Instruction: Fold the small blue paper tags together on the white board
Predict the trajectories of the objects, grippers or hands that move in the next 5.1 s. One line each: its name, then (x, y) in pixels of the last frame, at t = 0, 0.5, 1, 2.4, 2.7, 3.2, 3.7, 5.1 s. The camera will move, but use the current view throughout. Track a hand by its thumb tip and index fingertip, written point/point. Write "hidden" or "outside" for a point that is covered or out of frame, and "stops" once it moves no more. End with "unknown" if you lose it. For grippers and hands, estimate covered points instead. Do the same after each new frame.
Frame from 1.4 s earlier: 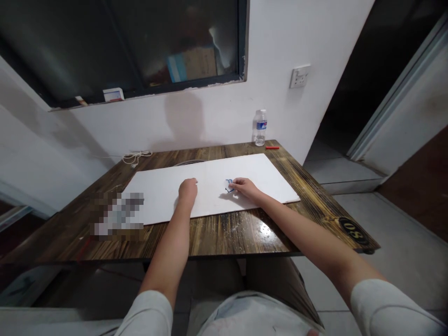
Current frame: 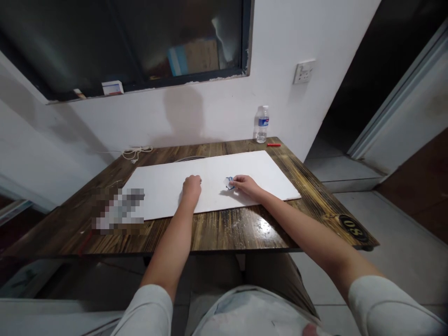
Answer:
small blue paper tag: hidden (219, 175) (219, 177) (227, 180) (227, 181) (226, 178) (226, 177) hidden
left hand: (196, 184)/(201, 182) (218, 178)/(219, 174) (220, 177)/(217, 178) (226, 185)/(224, 189) (227, 187)/(225, 189) (227, 179)/(224, 175) (228, 179)/(223, 182) (221, 176)/(220, 177)

